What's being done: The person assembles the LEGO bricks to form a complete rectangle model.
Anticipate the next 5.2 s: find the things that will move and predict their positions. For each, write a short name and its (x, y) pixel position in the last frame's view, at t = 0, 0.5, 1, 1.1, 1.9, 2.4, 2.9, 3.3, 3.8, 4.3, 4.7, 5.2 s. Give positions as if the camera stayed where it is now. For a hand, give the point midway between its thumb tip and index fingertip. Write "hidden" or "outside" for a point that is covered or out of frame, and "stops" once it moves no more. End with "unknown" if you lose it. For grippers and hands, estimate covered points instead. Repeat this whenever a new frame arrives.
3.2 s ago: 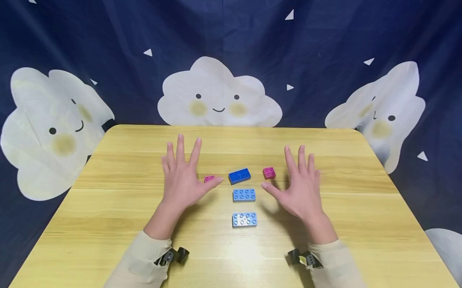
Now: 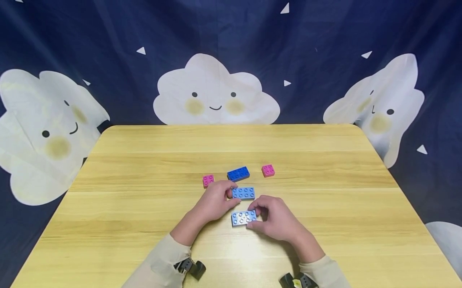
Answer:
light blue 2x4 brick: (243, 194) (241, 194) (238, 195) (237, 195) (233, 197) stops
light blue 2x4 brick: (244, 218) (248, 216) (252, 212) (253, 212) (256, 207) (257, 202) (255, 197) stops
left hand: (238, 196) (236, 196) (232, 197) (232, 197) (227, 200) stops
right hand: (247, 221) (251, 219) (255, 216) (256, 215) (260, 210) (260, 206) (259, 201) (257, 200) (256, 199) (254, 188) (252, 177) (249, 172)

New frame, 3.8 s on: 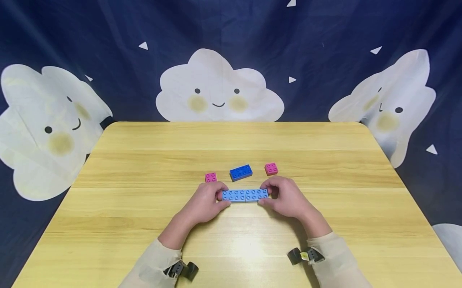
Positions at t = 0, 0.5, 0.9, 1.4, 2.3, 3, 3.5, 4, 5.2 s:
dark blue 2x4 brick: (241, 173) (241, 173) (241, 173) (241, 173) (241, 173) (242, 173) (243, 173) (243, 171) (247, 184)
right hand: (259, 198) (257, 187) (255, 176) (252, 171) (249, 171) (248, 173) (249, 173) (250, 171) (256, 185)

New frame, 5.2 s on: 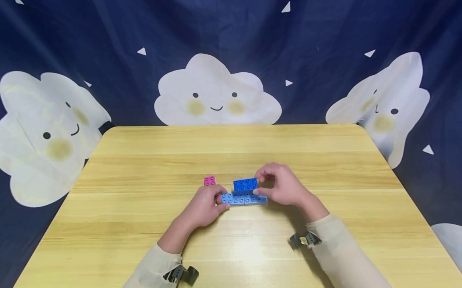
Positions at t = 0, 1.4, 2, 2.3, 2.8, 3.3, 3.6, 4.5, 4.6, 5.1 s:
dark blue 2x4 brick: (245, 186) (244, 195) stops
left hand: (227, 203) (226, 203) (235, 199) stops
right hand: (254, 187) (253, 199) stops

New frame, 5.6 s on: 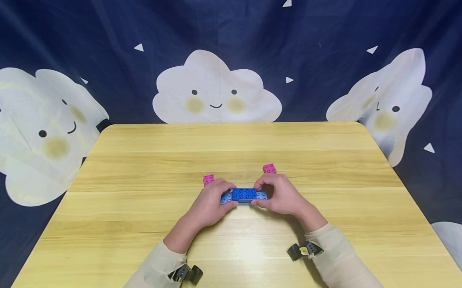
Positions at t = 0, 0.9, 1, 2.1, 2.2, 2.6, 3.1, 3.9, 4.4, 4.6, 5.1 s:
left hand: (236, 197) (236, 199) (236, 199) (236, 201) (236, 200) (230, 200) stops
right hand: (253, 199) (251, 199) (251, 199) (252, 200) (252, 200) (251, 200) (252, 199) (267, 176) (270, 171) stops

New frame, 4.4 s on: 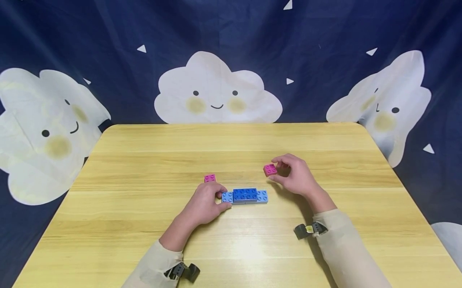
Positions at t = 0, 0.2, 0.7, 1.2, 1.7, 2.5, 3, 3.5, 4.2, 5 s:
pink 2x2 brick: (270, 170) (270, 170) (270, 170) (270, 171) (269, 171) (268, 179) (266, 187) (264, 192) stops
right hand: (270, 171) (270, 171) (269, 172) (269, 173) (270, 175) (269, 183) (267, 191) (264, 196) (262, 199) (260, 199)

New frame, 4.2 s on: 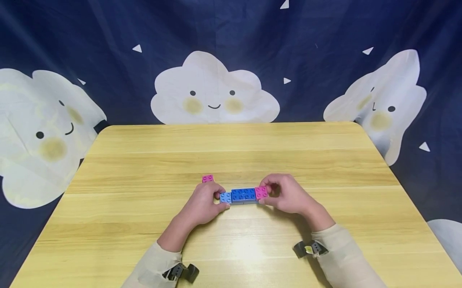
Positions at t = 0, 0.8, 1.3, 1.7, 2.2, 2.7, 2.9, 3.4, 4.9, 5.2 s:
pink 2x2 brick: (207, 179) (207, 179) (207, 179) (207, 179) (207, 179) (207, 181) (208, 181) (210, 181) (224, 194) (225, 194)

